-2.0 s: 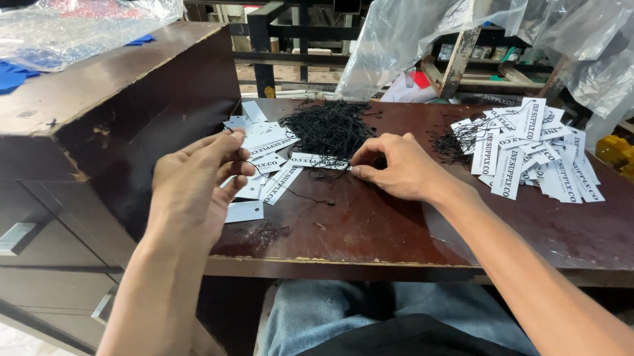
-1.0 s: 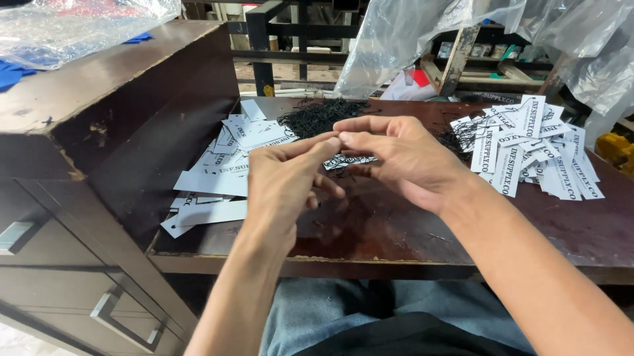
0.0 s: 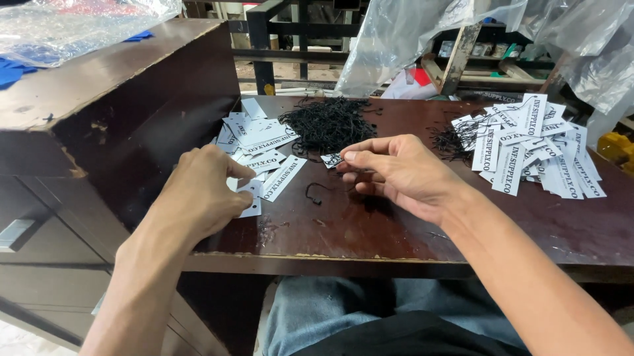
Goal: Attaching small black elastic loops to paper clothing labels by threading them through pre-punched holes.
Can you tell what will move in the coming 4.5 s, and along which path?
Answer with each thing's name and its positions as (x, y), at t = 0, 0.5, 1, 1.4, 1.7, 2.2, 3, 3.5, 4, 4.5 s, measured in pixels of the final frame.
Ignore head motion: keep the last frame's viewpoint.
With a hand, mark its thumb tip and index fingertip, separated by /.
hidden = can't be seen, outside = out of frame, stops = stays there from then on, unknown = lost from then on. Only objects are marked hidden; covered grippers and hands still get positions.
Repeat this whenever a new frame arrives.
white printed paper label: (244, 186) (249, 176) (307, 180) (333, 189) (340, 191) (351, 192) (363, 182) (356, 190) (355, 202) (345, 182)
black elastic loop: (320, 188) (326, 190) (333, 188) (357, 185) (365, 182) (373, 168) (374, 173) (367, 170) (364, 161) (349, 159)
left hand: (242, 205)/(251, 180) (241, 170)/(253, 163) (307, 156)/(320, 149) (325, 169)/(341, 148) (330, 172)/(346, 150) (352, 174)/(365, 150) (356, 167)/(349, 149) (348, 171)/(353, 161) (356, 173)/(364, 168) (334, 153)/(340, 146)
right hand: (344, 157)/(340, 156) (362, 167)/(355, 158) (365, 166)/(362, 152) (366, 162)/(363, 153) (368, 161)/(366, 150) (369, 160)/(368, 149) (373, 160)/(369, 147) (366, 157)/(364, 151) (362, 163)/(360, 154) (358, 160)/(359, 148)

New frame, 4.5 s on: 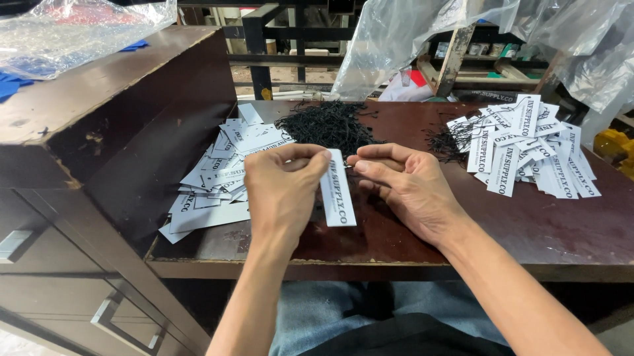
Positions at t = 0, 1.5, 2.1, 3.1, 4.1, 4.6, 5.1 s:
white printed paper label: (338, 164) (338, 164) (338, 164) (338, 164) (311, 169) (266, 167) (254, 172)
white printed paper label: (337, 188) (376, 145) (412, 133) (545, 122) stops
black elastic loop: (343, 164) (349, 120) (386, 116) hidden hidden hidden hidden
black elastic loop: hidden hidden hidden (393, 163) (371, 158) (379, 151) (371, 165)
left hand: (327, 159)/(334, 151) (255, 156)/(255, 151) (287, 163)/(286, 164) (288, 171)/(294, 175) (299, 171)/(295, 162) (249, 180)/(244, 167) (343, 165)/(353, 167)
right hand: (351, 165)/(353, 152) (392, 164)/(395, 150) (429, 154)/(431, 144) (555, 129)/(557, 128) (371, 155)/(372, 151) (387, 139)/(383, 135) (381, 159)/(377, 146)

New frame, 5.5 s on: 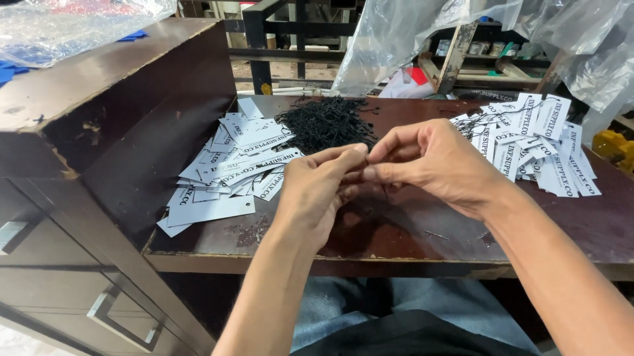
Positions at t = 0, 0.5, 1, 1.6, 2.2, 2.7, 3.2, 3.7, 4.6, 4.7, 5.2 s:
white printed paper label: (269, 162) (269, 162) (269, 162) (269, 162) (269, 162) (272, 148) (339, 152) (377, 165) (370, 185) (369, 196) (367, 201)
black elastic loop: (368, 168) (349, 172) (357, 175) (371, 181) (399, 171) (392, 170) (378, 169) (389, 160) (375, 165) stops
left hand: (370, 148)/(368, 151) (322, 131)/(310, 125) (285, 120)/(268, 112) (283, 151)/(271, 147) (280, 168)/(269, 141) (265, 161)/(244, 125) (334, 166)/(258, 115) (371, 179)/(286, 127) (382, 195)/(368, 172) (378, 188)/(370, 176) (368, 176)/(373, 164)
right hand: (360, 178)/(363, 165) (372, 198)/(372, 185) (391, 193)/(389, 185) (396, 198)/(395, 192) (422, 155)/(415, 142) (403, 163)/(398, 149) (384, 161)/(385, 147) (392, 156)/(393, 146) (379, 159)/(382, 150) (377, 162)/(382, 153) (373, 164)/(380, 152)

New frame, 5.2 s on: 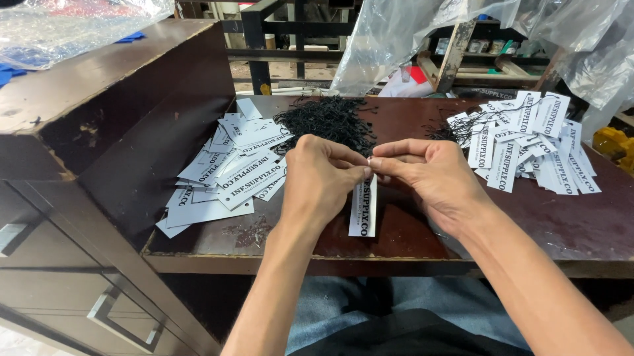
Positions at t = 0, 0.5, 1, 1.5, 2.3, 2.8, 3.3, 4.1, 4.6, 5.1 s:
white printed paper label: (364, 201) (367, 204) (347, 174) (365, 166) (408, 150) (499, 104) (543, 110) stops
black elastic loop: (369, 161) (360, 163) (320, 149) (325, 142) (377, 127) hidden hidden hidden hidden hidden
black elastic loop: hidden hidden hidden hidden hidden (396, 177) (396, 177) (394, 170) (382, 162) (364, 166)
left hand: (366, 176)/(371, 163) (354, 172)/(357, 166) (317, 148)/(321, 139) (292, 153)/(296, 144) (272, 148)/(273, 153) (312, 171)/(311, 172) (311, 173)/(311, 174) (307, 178)/(311, 170) (376, 149)/(392, 184) (338, 136)/(337, 136)
right hand: (371, 164)/(378, 152) (361, 168)/(369, 152) (355, 192)/(358, 180) (380, 181)/(380, 170) (420, 164)/(423, 155) (513, 126)/(517, 123) (555, 105)/(558, 106) (392, 152)/(385, 149) (390, 156)/(388, 153) (389, 180)/(385, 178)

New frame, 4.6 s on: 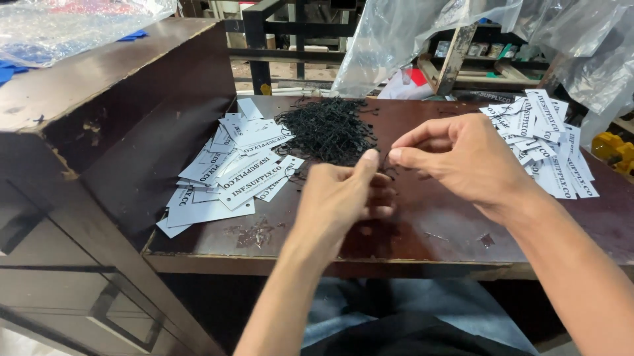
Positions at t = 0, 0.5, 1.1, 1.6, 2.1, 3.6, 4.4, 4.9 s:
white printed paper label: (279, 178) (279, 178) (279, 178) hidden hidden (305, 172) (290, 159) (290, 160)
black elastic loop: (386, 165) (369, 169) (354, 184) (319, 192) (313, 182) hidden hidden hidden
pile of black elastic loops: (328, 129) (328, 129) (328, 129) (328, 129) (328, 129) (328, 129) (333, 128) (375, 125)
left hand: (378, 151)/(393, 186) (340, 137)/(339, 138) (287, 156)/(286, 154) (314, 143)/(328, 155) (295, 154)/(287, 141) (297, 184)/(290, 166) (277, 180)/(283, 170) (280, 179)/(283, 171)
right hand: (391, 158)/(389, 155) (391, 182)/(387, 180) (402, 194)/(400, 197) (317, 206)/(306, 181) (337, 187)/(333, 181) (331, 164)/(325, 167) (292, 128)/(295, 119) (339, 127)/(343, 128)

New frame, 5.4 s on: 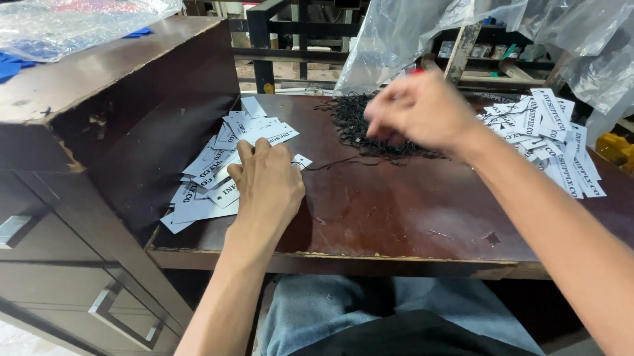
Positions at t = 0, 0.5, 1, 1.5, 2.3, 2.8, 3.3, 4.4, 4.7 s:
white printed paper label: (301, 162) (294, 163) (295, 150) (316, 110) (384, 167) (391, 166) (376, 195) (365, 173) (362, 168)
left hand: (291, 173)/(287, 168) (286, 173)/(278, 167) (295, 159)/(287, 137) (310, 104)/(312, 97) (383, 163)/(382, 161) (397, 172)/(389, 166) (384, 169)/(390, 158) (348, 148)/(344, 143) (345, 145)/(340, 140)
right hand: (369, 110)/(364, 114) (337, 112)/(338, 115) (370, 116)/(376, 128) (381, 159)/(378, 162) (387, 167)/(383, 170) (389, 166)/(380, 168) (389, 169)/(380, 170) (369, 190)/(372, 184) (374, 193)/(373, 189)

